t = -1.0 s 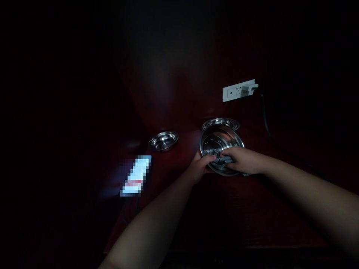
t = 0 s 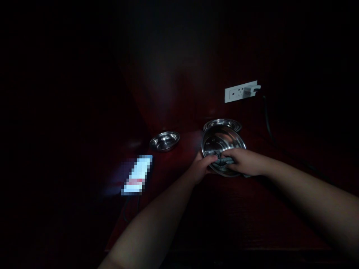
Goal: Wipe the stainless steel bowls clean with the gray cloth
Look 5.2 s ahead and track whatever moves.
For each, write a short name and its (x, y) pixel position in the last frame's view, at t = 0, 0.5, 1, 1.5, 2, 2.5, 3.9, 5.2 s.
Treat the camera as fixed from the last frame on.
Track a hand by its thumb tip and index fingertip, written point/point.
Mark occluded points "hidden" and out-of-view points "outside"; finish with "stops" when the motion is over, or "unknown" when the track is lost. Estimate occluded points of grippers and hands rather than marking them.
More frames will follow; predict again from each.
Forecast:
left hand: (217, 158)/(213, 148) (218, 158)/(214, 147) (218, 158)/(214, 147) (218, 156)/(214, 146) (221, 159)/(214, 145) (221, 160)/(216, 147) stops

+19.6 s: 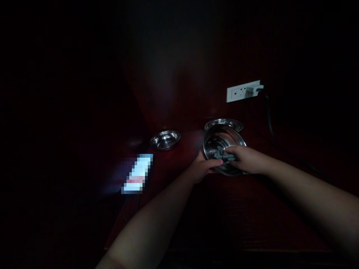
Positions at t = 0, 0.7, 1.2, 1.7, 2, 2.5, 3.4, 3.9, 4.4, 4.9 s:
left hand: (224, 163)/(215, 146) (224, 162)/(216, 145) (224, 162)/(216, 146) (224, 163)/(216, 146) (224, 162)/(216, 146) (225, 162)/(218, 146) (225, 162)/(219, 146) (224, 161)/(223, 151) (220, 155)/(220, 149) (220, 155)/(217, 145)

